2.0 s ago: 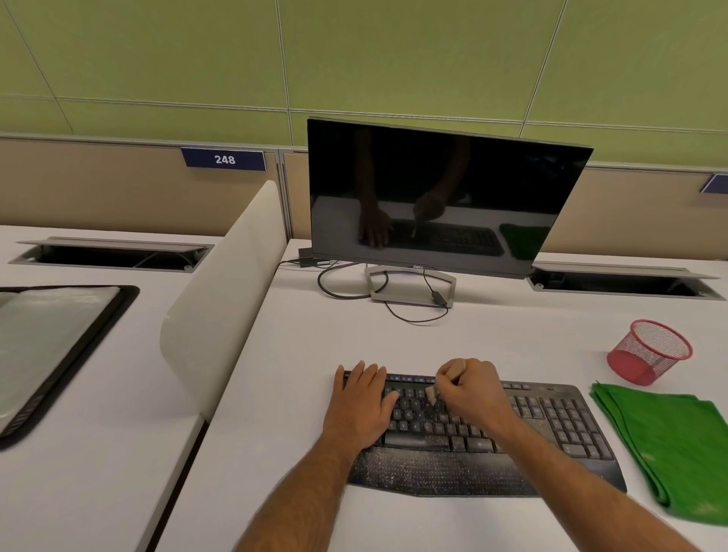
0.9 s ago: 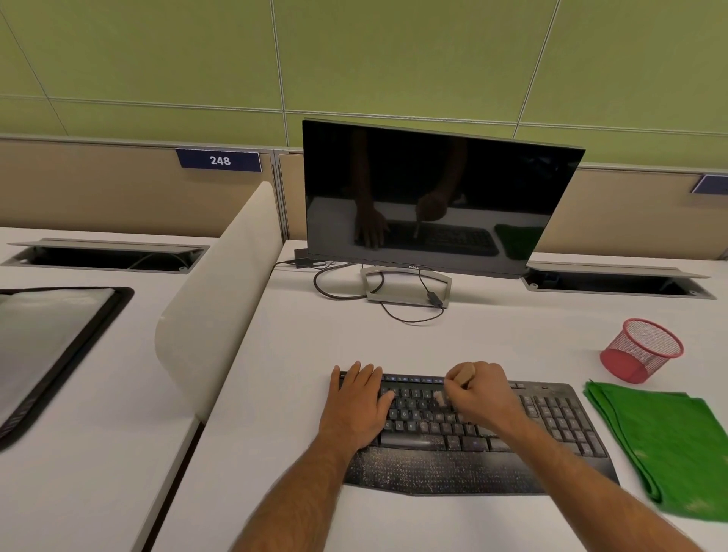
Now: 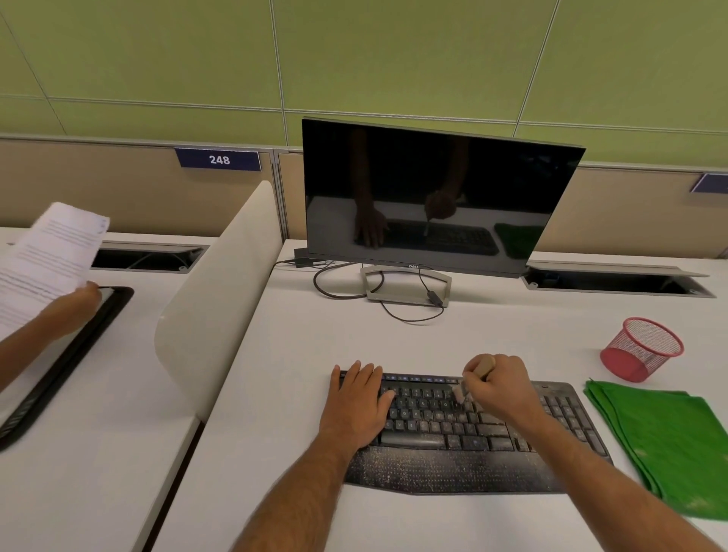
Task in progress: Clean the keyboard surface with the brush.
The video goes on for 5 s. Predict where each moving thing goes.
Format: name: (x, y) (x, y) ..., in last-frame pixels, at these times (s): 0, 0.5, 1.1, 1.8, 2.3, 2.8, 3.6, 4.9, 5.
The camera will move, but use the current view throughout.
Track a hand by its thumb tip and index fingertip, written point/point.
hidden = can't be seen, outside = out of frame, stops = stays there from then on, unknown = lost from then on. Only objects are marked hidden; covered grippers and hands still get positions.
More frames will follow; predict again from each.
small wooden-handled brush: (470, 380) (472, 386) (427, 393) (434, 386) (456, 391) (468, 385) (467, 395) (432, 396) (427, 402)
right hand: (472, 376)/(463, 389) (471, 384)/(464, 394) (424, 399)/(418, 397) (428, 390)/(424, 391) (451, 399)/(449, 401) (463, 386)/(461, 391) (460, 403)/(458, 405) (421, 403)/(420, 404) (418, 410)/(416, 409)

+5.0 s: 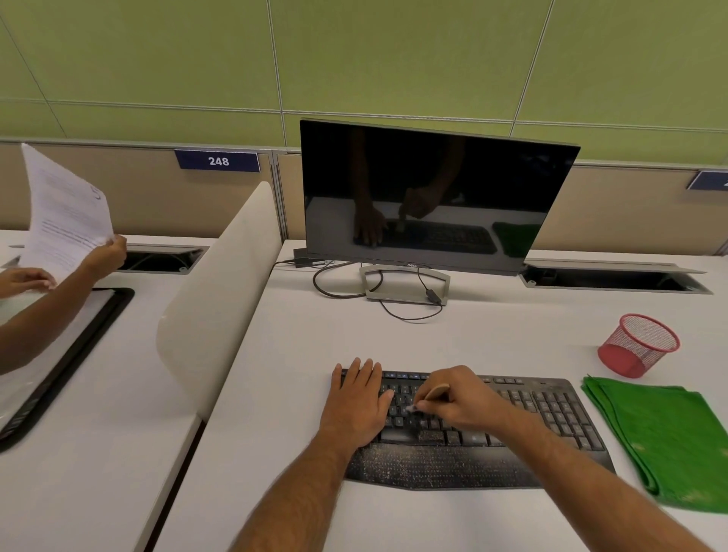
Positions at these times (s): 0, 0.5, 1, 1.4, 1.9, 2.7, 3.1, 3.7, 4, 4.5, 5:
small wooden-handled brush: (425, 398) (426, 396) (456, 399) (473, 399) (475, 387) (467, 394) (467, 394) (455, 384) (456, 392) (444, 383) (443, 389)
right hand: (417, 406)/(415, 405) (419, 400)/(415, 399) (449, 404)/(449, 409) (468, 406)/(471, 413) (477, 388)/(471, 403) (470, 392)/(465, 411) (468, 391)/(459, 406) (459, 382)/(450, 399) (458, 386)/(452, 404) (447, 382)/(438, 398) (445, 387)/(436, 405)

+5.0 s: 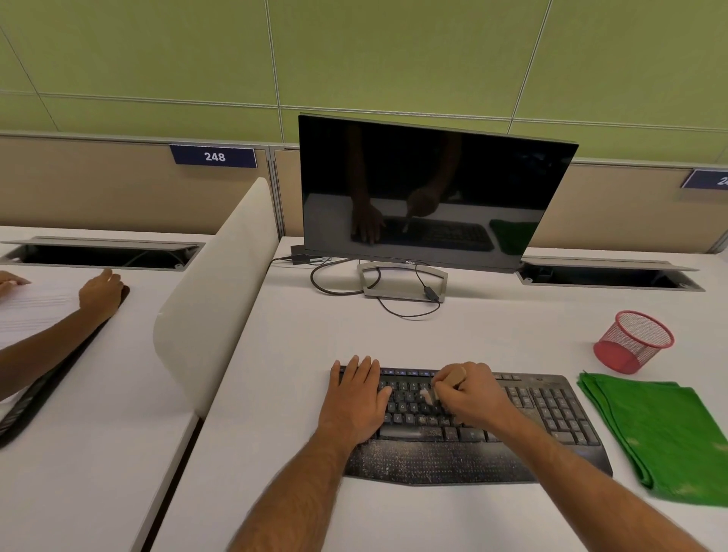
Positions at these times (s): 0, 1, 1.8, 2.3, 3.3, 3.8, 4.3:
small wooden-handled brush: (441, 386) (425, 389) (433, 401) (446, 406) (466, 401) (480, 408) (478, 403)
right hand: (444, 383)/(434, 401) (429, 381)/(417, 393) (427, 407)/(420, 406) (439, 406)/(433, 406) (460, 407)/(455, 410) (473, 416)/(468, 418) (472, 410)/(468, 412)

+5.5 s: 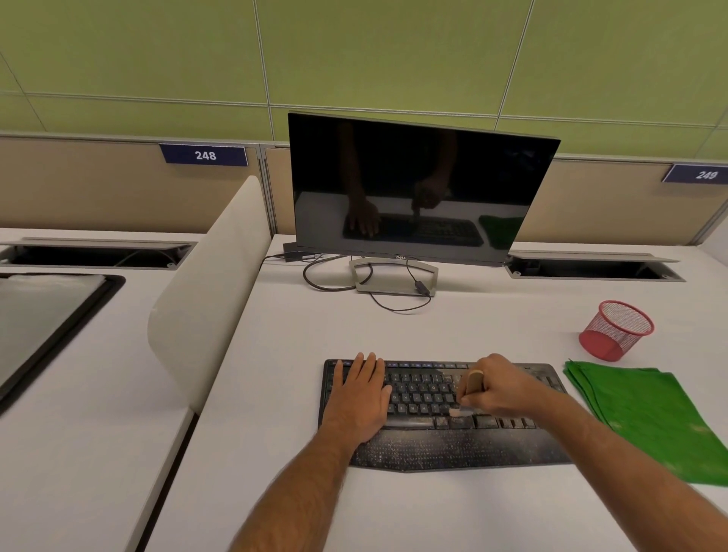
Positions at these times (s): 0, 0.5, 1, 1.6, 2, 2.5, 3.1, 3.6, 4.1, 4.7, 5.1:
small wooden-handled brush: (468, 396) (468, 386) (469, 389) (457, 388) (453, 392) (449, 385) (439, 392) (435, 395) (424, 390) (431, 409) (442, 399)
right hand: (464, 402)/(459, 407) (470, 390)/(467, 408) (472, 384)/(466, 403) (461, 392)/(452, 404) (457, 394)/(449, 410) (451, 382)/(439, 394) (440, 393)/(433, 408) (435, 393)/(427, 406) (421, 394)/(412, 394) (424, 413)/(418, 413) (435, 402)/(430, 405)

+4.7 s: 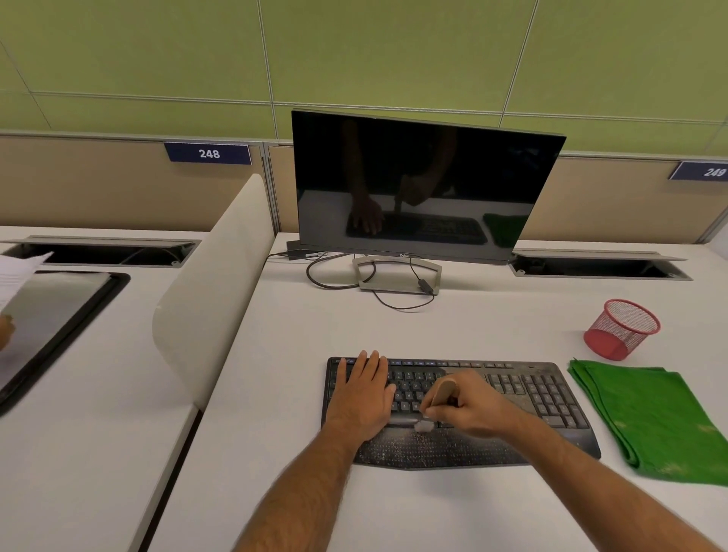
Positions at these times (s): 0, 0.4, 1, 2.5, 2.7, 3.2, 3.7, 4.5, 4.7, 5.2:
small wooden-handled brush: (435, 407) (445, 397) (461, 403) (486, 400) (488, 389) (474, 350) (470, 341) (454, 349) stops
left hand: (391, 382)/(382, 352) (391, 382)/(382, 352) (391, 382)/(382, 353) (401, 381)/(389, 353) (407, 381)/(395, 352) (410, 378)/(397, 351) (414, 371)/(401, 349) stops
right hand: (427, 411)/(421, 411) (439, 401)/(433, 403) (454, 408)/(449, 410) (480, 405)/(477, 412) (482, 390)/(477, 393) (469, 352)/(462, 348) (462, 346)/(459, 349) (448, 347)/(447, 350) stops

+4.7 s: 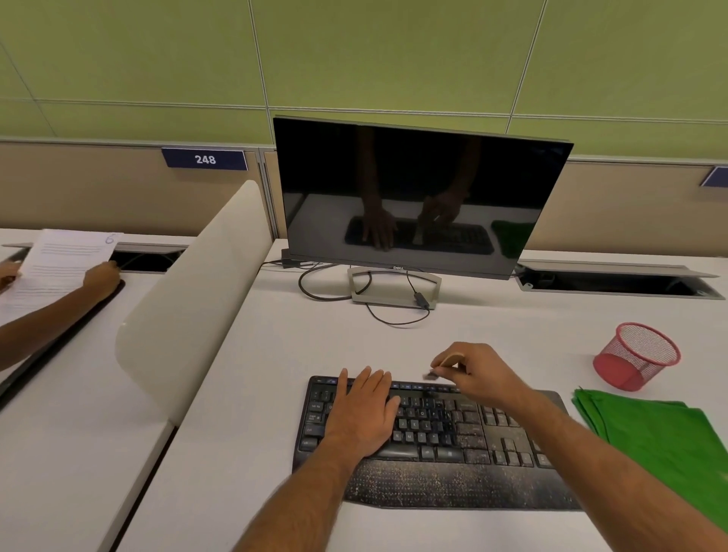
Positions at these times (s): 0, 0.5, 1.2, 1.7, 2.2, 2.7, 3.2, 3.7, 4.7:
small wooden-handled brush: (442, 368) (437, 370) (479, 363) (478, 375) (467, 373) (458, 381) (450, 382) (481, 362) (473, 368)
right hand: (435, 373)/(433, 374) (431, 370)/(430, 374) (471, 365)/(470, 371) (470, 379)/(468, 382) (459, 378)/(457, 379) (450, 381)/(449, 384) (449, 382)/(445, 384) (484, 355)/(481, 374) (477, 367)/(467, 377)

